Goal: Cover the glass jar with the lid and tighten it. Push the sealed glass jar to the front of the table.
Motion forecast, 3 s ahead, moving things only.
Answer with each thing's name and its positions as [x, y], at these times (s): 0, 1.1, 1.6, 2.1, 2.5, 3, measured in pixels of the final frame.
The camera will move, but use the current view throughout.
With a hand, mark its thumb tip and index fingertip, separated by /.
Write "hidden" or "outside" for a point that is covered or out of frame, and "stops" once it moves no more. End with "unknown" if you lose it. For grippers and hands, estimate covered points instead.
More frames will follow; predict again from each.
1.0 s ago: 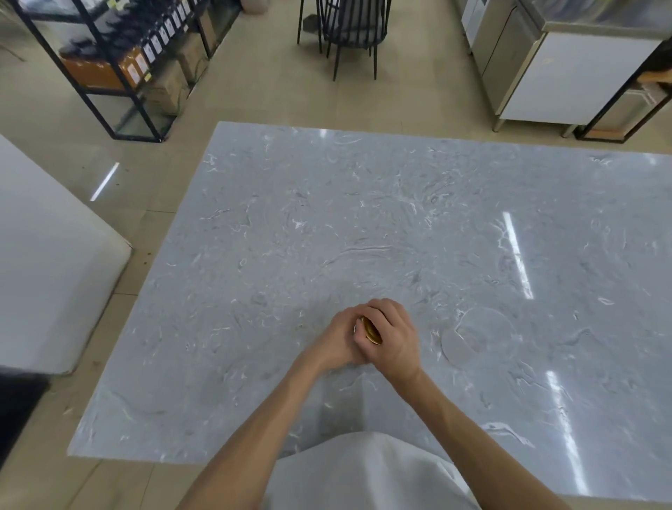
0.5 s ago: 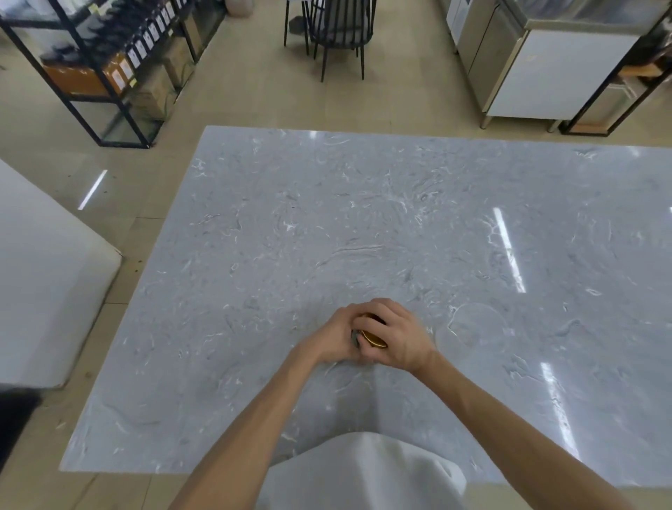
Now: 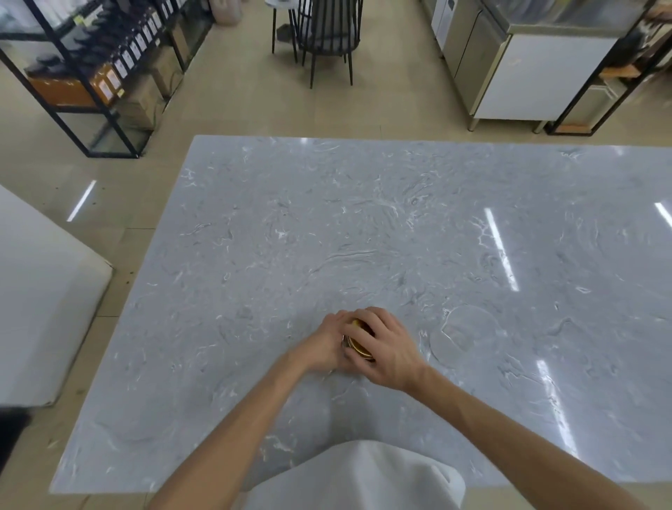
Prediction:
glass jar with handle: [356, 348] [371, 336] [343, 238] [339, 221] stops
gold metal lid: [362, 340] [373, 324] [343, 223] [340, 200] stops
left hand: [372, 363]/[373, 333] [357, 352]/[327, 322] [315, 233]/[327, 228] [324, 216]/[311, 209] [414, 331]/[416, 319] [435, 242]/[437, 238]
right hand: [348, 341]/[346, 329] [412, 327]/[400, 315] [371, 224]/[353, 230] [400, 211]/[380, 221] [548, 336]/[527, 333] [484, 247]/[488, 238]

